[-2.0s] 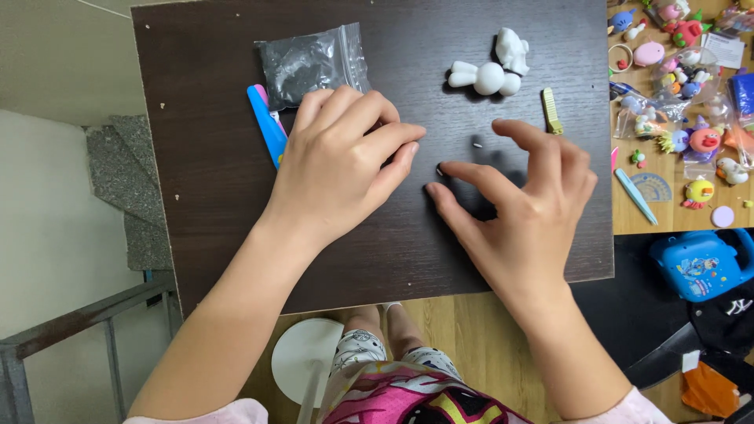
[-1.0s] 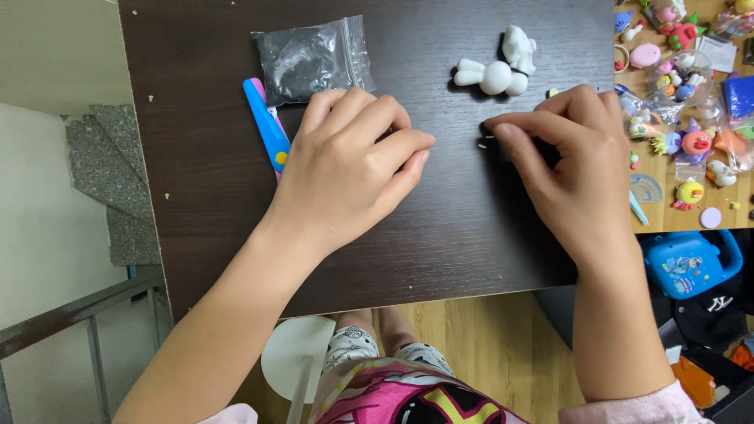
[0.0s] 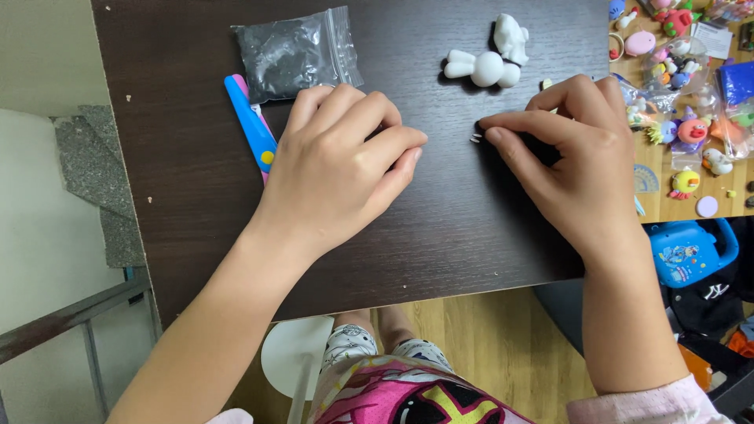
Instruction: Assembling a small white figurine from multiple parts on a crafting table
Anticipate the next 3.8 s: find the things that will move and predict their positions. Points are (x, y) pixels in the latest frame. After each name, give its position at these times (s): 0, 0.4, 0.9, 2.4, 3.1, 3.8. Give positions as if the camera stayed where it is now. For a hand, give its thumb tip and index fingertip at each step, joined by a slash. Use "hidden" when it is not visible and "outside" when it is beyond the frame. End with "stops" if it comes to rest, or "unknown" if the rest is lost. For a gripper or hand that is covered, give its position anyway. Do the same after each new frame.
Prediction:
right hand: (490, 127)/(484, 117) (497, 125)/(489, 121) (494, 144)/(485, 128) (486, 146)/(485, 122) (484, 149)/(482, 128) (490, 171)/(506, 121)

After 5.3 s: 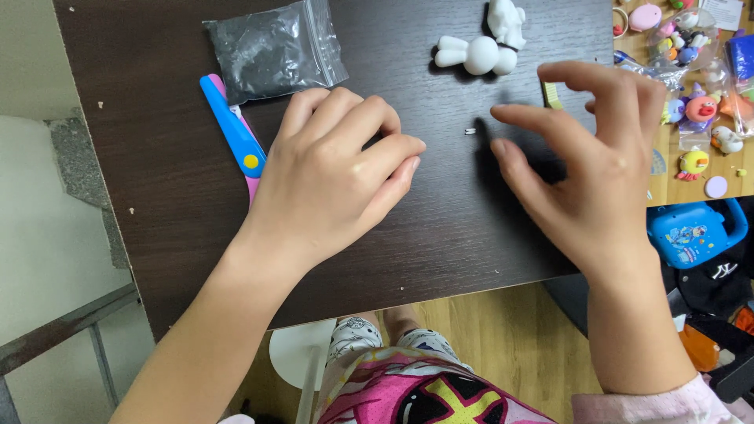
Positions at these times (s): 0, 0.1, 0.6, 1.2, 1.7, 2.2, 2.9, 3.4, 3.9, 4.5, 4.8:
yellow-green sculpting tool: (551, 94) (551, 94) (551, 94) (551, 94) (551, 94) (551, 94) (609, 102) (623, 92) (598, 100) (562, 95) (514, 87)
left hand: (409, 145)/(410, 153) (408, 145)/(409, 155) (408, 145)/(409, 153) (409, 145)/(410, 153) (410, 147)/(414, 147) (472, 151)/(444, 135) (468, 133)/(450, 123) (459, 135)/(448, 110) (456, 125)/(451, 128) (462, 147)/(453, 126) (491, 130)/(496, 89)
right hand: (499, 130)/(500, 112) (482, 174)/(492, 117) (455, 222)/(486, 117) (448, 213)/(468, 125) (519, 156)/(546, 101) (530, 109)/(563, 86) (540, 102)/(557, 97) (555, 97)/(565, 77) (547, 105)/(549, 80) (539, 106)/(571, 80) (507, 107)/(555, 73)

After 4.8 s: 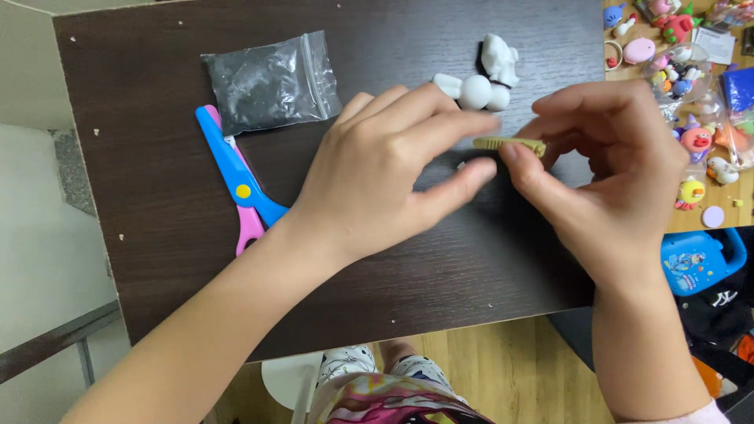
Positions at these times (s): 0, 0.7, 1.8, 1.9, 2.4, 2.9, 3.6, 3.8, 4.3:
yellow-green sculpting tool: (508, 145) (498, 149) (491, 151) (489, 153) (489, 154) (487, 156) stops
left hand: (488, 166)/(493, 126) (452, 182)/(462, 144) (447, 194)/(445, 156) (447, 194)/(445, 156) (447, 195)/(439, 161) (447, 193)/(438, 161) stops
right hand: (504, 142)/(551, 111) (504, 143)/(516, 156) (499, 141)/(510, 149) (497, 141)/(509, 154) (497, 142)/(510, 153) (493, 144)/(510, 151) (488, 145)/(507, 150) stops

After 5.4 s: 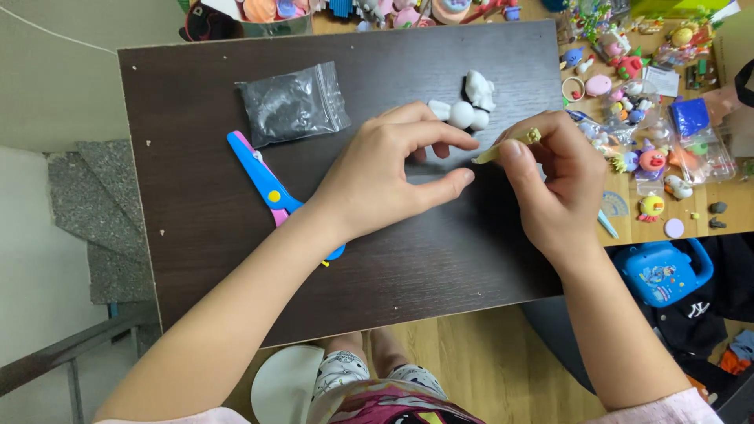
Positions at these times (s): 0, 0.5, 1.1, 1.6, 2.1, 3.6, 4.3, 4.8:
yellow-green sculpting tool: (507, 146) (498, 128) (495, 128) (521, 136) (464, 12) (488, 40) stops
tiny white clay strip: (475, 161) (466, 146) (464, 145) (459, 125) (438, 0) (419, 27) (417, 40) (421, 40)
tiny white clay strip: (475, 161) (466, 146) (464, 145) (459, 125) (437, 1) (419, 30) (417, 42) (421, 43)
left hand: (468, 176)/(478, 149) (466, 163)/(465, 150) (462, 155)/(464, 148) (452, 134)/(459, 131) (430, 15)/(432, 4) (414, 42)/(420, 32) (412, 51)/(421, 42) (408, 53)/(417, 43)
right hand: (509, 141)/(510, 149) (500, 119)/(495, 137) (498, 118)/(494, 135) (524, 114)/(516, 139) outside (438, 31)/(434, 15) (425, 43)/(422, 33) (429, 49)/(426, 30)

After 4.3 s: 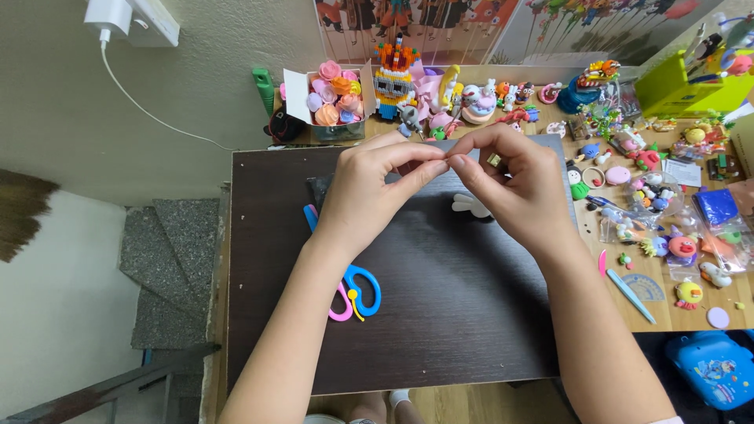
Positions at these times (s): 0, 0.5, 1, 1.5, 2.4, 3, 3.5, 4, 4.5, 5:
yellow-green sculpting tool: (495, 160) (499, 160) (490, 163) (523, 166) (578, 172) (504, 201) (535, 192) (587, 199) (625, 214) (545, 214)
tiny white clay strip: (447, 159) (450, 159) (446, 162) (438, 143) (449, 153) (456, 163) hidden hidden hidden hidden
tiny white clay strip: (447, 159) (450, 159) (446, 162) (480, 186) (535, 224) stops
left hand: (443, 164)/(450, 159) (440, 165)/(447, 159) (440, 165)/(446, 160) (433, 152)/(437, 145) (443, 159)/(449, 159) (452, 168)/(456, 166) (431, 203)/(433, 207) (424, 207)/(424, 210) (502, 255)/(504, 238) (524, 291)/(530, 240)
right hand: (453, 156)/(451, 149) (456, 161)/(454, 148) (451, 154)/(451, 148) (530, 128)/(536, 132) (547, 170)/(545, 166) (475, 196)/(463, 163) (505, 178)/(501, 157) (557, 184)/(551, 169) (622, 217)/(620, 190) (545, 214)/(552, 205)

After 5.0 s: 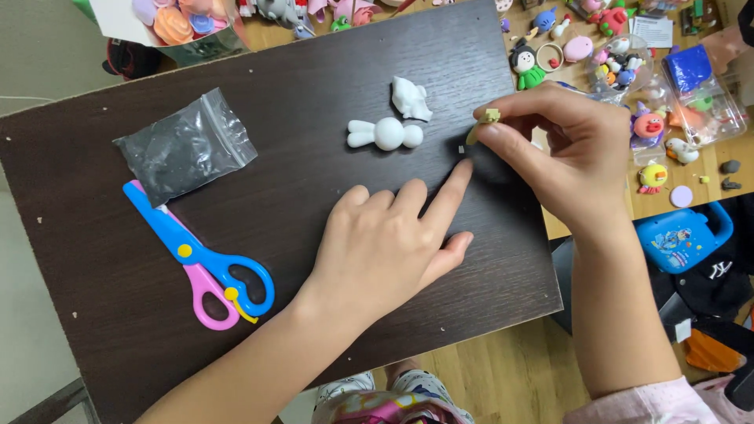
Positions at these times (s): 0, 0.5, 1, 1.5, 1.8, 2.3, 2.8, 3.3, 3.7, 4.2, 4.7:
yellow-green sculpting tool: (482, 125) (476, 127) (473, 132) stops
right hand: (481, 125)/(489, 111) (480, 122)/(482, 123) (474, 125)/(477, 129) stops

